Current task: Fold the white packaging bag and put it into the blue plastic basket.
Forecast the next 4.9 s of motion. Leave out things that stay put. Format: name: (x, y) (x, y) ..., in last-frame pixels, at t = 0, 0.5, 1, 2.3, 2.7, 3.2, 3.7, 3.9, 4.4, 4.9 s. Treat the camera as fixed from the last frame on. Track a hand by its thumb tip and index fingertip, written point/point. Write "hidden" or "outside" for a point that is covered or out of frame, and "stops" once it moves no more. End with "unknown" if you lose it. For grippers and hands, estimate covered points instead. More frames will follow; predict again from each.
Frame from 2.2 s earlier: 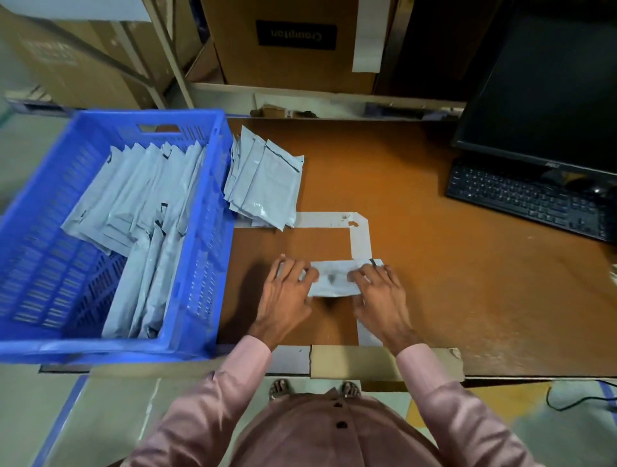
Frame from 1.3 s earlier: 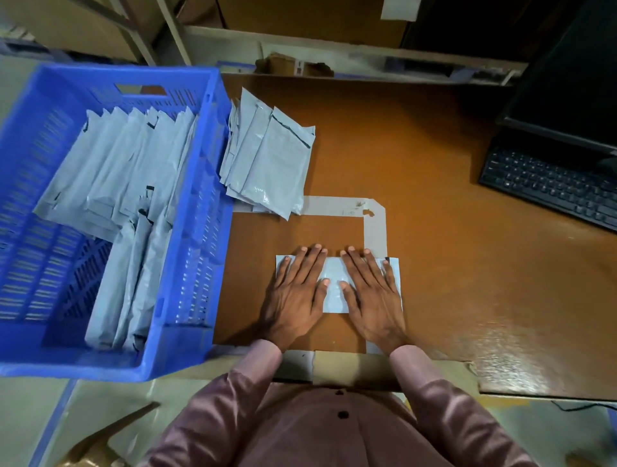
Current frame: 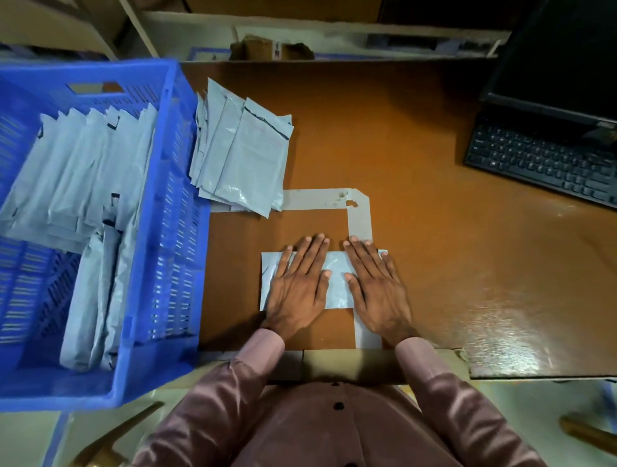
white packaging bag: (326, 279) (326, 278) (329, 280) (304, 292) (304, 291) (228, 250) outside outside outside (32, 289)
left hand: (324, 270)/(322, 239) (325, 270)/(324, 240) (344, 268)/(340, 239) (282, 293)/(250, 274) (268, 295)/(254, 271) (213, 240)/(132, 185) outside outside outside (15, 317)/(12, 307)
right hand: (352, 273)/(353, 243) (351, 273)/(353, 243) (370, 273)/(371, 244) (329, 300)/(321, 271) (298, 333)/(299, 290) (272, 300)/(267, 263) outside outside outside (24, 233)/(3, 244)

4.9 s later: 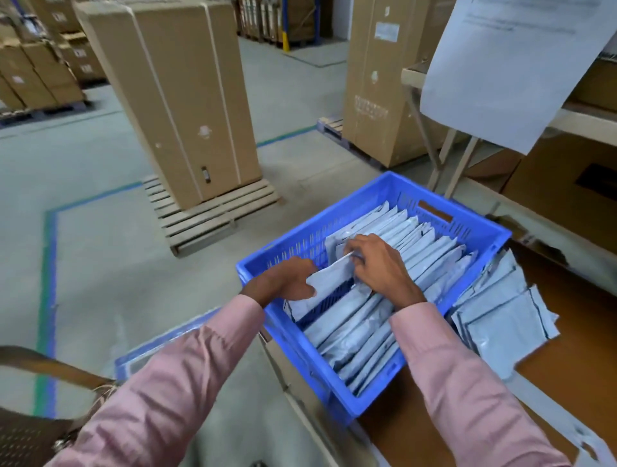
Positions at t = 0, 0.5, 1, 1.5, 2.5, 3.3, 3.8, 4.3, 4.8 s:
white packaging bag: (323, 283) (330, 298) (332, 298) (331, 302) (334, 292) (324, 297) stops
white packaging bag: (509, 330) (509, 330) (509, 330) (509, 330) (509, 330) (509, 330) (523, 346) (518, 466) outside
left hand: (315, 293)/(310, 284) (314, 312)/(313, 305) (314, 313)/(317, 303) (315, 318)/(323, 311) (332, 286)/(345, 264) (482, 357)/(499, 340) (504, 359)/(492, 330) (498, 411)/(518, 422) outside/(523, 452)
right hand: (359, 260)/(346, 257) (356, 272)/(341, 274) (365, 280)/(352, 281) (359, 286)/(349, 282) (387, 279)/(373, 263) (512, 379)/(522, 354) (536, 420)/(535, 392) outside outside

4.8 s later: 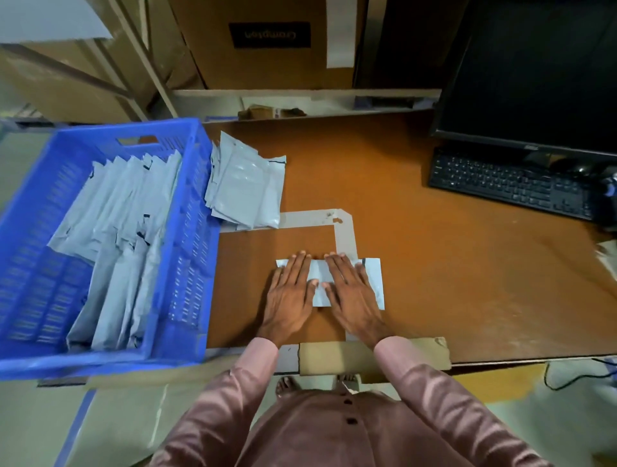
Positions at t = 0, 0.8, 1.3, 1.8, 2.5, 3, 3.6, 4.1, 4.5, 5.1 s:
left hand: (312, 278)/(306, 255) (310, 274)/(307, 251) (311, 273)/(306, 251) (307, 282)/(312, 251) (301, 288)/(300, 264) (312, 283)/(307, 256) (311, 282)/(306, 256) (319, 275)/(315, 252) stops
right hand: (328, 280)/(330, 257) (326, 277)/(329, 251) (325, 277)/(329, 251) (351, 276)/(345, 261) (346, 285)/(346, 263) (334, 284)/(336, 256) (333, 284)/(334, 255) (340, 275)/(337, 253) stops

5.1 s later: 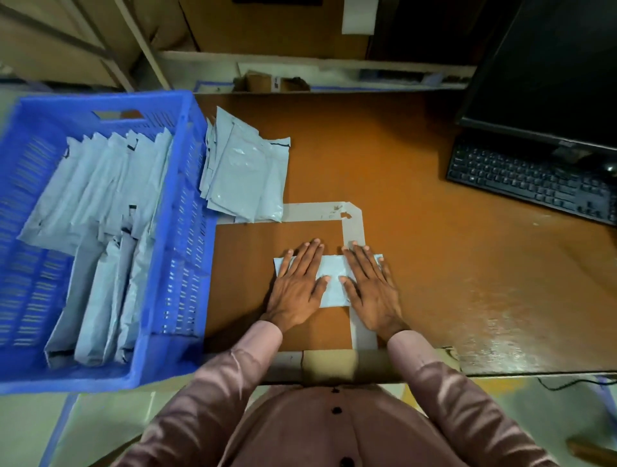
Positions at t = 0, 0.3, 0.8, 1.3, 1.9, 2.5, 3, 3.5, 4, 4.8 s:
white packaging bag: (330, 280) (329, 284) (260, 194) (51, 228) (46, 277) (70, 290) (80, 298) (73, 306) (61, 306) (61, 306)
left hand: (326, 275)/(320, 246) (318, 280)/(315, 259) (236, 198)/(233, 183) (2, 247)/(6, 236) (13, 308)/(6, 302) (43, 321)/(30, 314) (45, 327)/(61, 319) (18, 301)/(12, 272) (164, 228)/(155, 196) (261, 227)/(249, 214)
right hand: (346, 276)/(348, 249) (344, 275)/(344, 254) (276, 182)/(266, 167) (72, 190)/(44, 191) (48, 245)/(18, 252) (64, 250)/(49, 264) (78, 259)/(68, 268) (60, 242)/(51, 244) (207, 199)/(195, 182) (294, 228)/(287, 213)

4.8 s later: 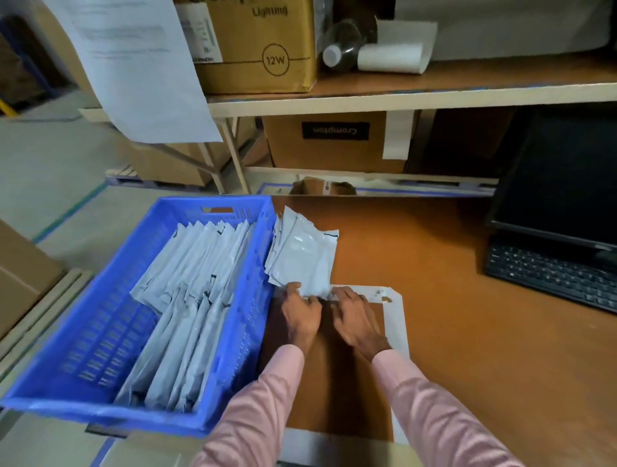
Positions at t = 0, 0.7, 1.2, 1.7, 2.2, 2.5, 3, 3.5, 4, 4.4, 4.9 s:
white packaging bag: (300, 258) (302, 257) (325, 278) (375, 345) (374, 345) (375, 344) (374, 341) (376, 344) (377, 340) (376, 344) (372, 349)
left hand: (310, 303)/(301, 290) (308, 289)/(304, 294) (325, 316)/(331, 318) (321, 340)/(320, 334) (353, 340)/(349, 315) (354, 340)/(352, 314) (355, 339)/(352, 314) (371, 336)/(369, 313) (373, 337)/(370, 313) (369, 337)/(370, 314) (357, 345)/(369, 321)
right hand: (338, 306)/(333, 292) (324, 311)/(318, 295) (352, 324)/(339, 297) (373, 381)/(359, 351) (370, 345)/(378, 324) (372, 346)/(379, 322) (371, 344)/(378, 320) (395, 342)/(403, 324) (393, 343)/(399, 320) (392, 344)/(397, 322) (390, 346)/(389, 314)

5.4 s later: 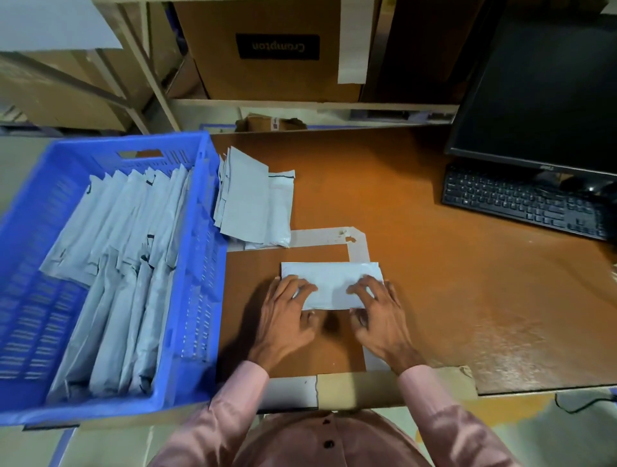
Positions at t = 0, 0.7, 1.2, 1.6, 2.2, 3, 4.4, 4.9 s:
left hand: (313, 314)/(316, 292) (319, 279)/(315, 255) (320, 280)/(316, 256) (331, 280)/(328, 256) (332, 279)/(328, 254) (341, 286)/(339, 258) (318, 288)/(313, 261) (314, 314)/(317, 274)
right hand: (355, 313)/(350, 292) (340, 279)/(343, 254) (340, 279)/(341, 256) (352, 279)/(352, 256) (351, 278)/(351, 254) (363, 279)/(362, 259) (337, 282)/(333, 260) (344, 299)/(336, 267)

